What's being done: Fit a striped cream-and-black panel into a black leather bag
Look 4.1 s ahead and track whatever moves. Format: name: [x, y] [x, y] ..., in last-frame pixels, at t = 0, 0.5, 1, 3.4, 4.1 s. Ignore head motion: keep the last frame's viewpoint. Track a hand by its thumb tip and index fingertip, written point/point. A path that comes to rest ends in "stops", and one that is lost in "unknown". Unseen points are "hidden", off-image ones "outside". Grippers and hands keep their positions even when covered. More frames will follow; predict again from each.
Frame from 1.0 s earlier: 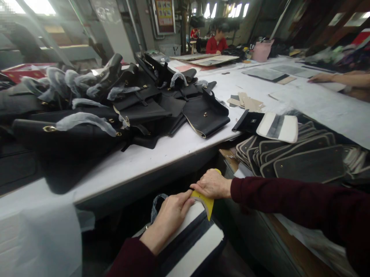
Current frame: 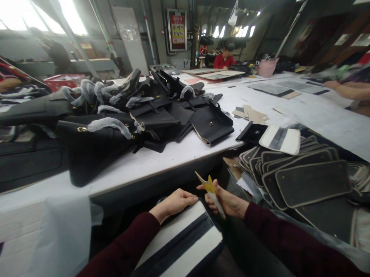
yellow forked scraper tool: [212, 193] [208, 191] [200, 191] [101, 254] [107, 247]
striped cream-and-black panel: [176, 245] [181, 244] [171, 254] [160, 254] [146, 264]
black leather bag: [205, 262] [208, 263] [194, 276] outside [147, 240]
left hand: [201, 199]/[196, 209] [197, 203]/[195, 209] [198, 205]/[197, 209] outside/[104, 264] outside/[102, 263]
right hand: [214, 180]/[200, 191] [197, 198]/[199, 197] [193, 200]/[196, 201] outside/[100, 262] outside/[107, 257]

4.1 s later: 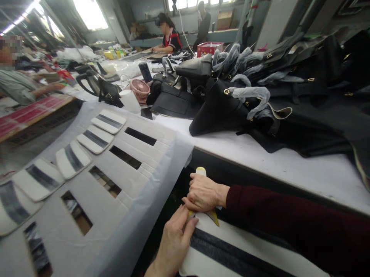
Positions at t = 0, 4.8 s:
yellow forked scraper tool: [202, 198] outside
right hand: [183, 201]/[197, 202] [177, 268]/[165, 264]

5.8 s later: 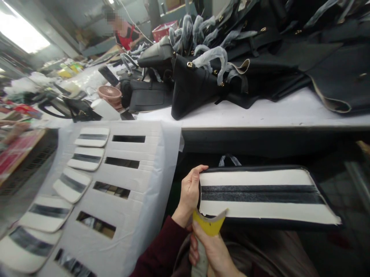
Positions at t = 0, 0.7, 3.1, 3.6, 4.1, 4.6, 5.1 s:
yellow forked scraper tool: [207, 235] [208, 233] [270, 117] [277, 113] stops
striped cream-and-black panel: [263, 195] [265, 201] hidden [249, 196] [246, 196] [253, 199] [258, 198]
black leather bag: [269, 223] [273, 235] hidden [260, 222] [263, 224] [263, 227] [262, 229]
right hand: [195, 222]/[189, 231] [196, 222]/[195, 238] [264, 115]/[265, 103] [306, 169]/[287, 163] [310, 167]/[290, 160] [308, 167]/[290, 162] [299, 166]/[281, 165]

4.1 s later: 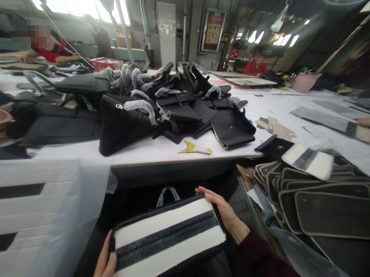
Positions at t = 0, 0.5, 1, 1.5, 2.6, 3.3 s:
striped cream-and-black panel: [168, 237] [171, 239] [176, 236] [184, 233] [170, 236] [161, 241]
black leather bag: [179, 266] [176, 271] [177, 273] [184, 270] [172, 270] [160, 275]
left hand: [111, 232]/[110, 225] [124, 223]/[127, 214] [111, 219]/[132, 215] [153, 233]/[170, 215] [136, 217]/[144, 213] [138, 218]/[145, 217]
right hand: [206, 194]/[200, 189] [206, 194]/[200, 189] [201, 194]/[196, 193] [198, 193]/[192, 194] [175, 204]/[170, 203] [145, 216]/[142, 215]

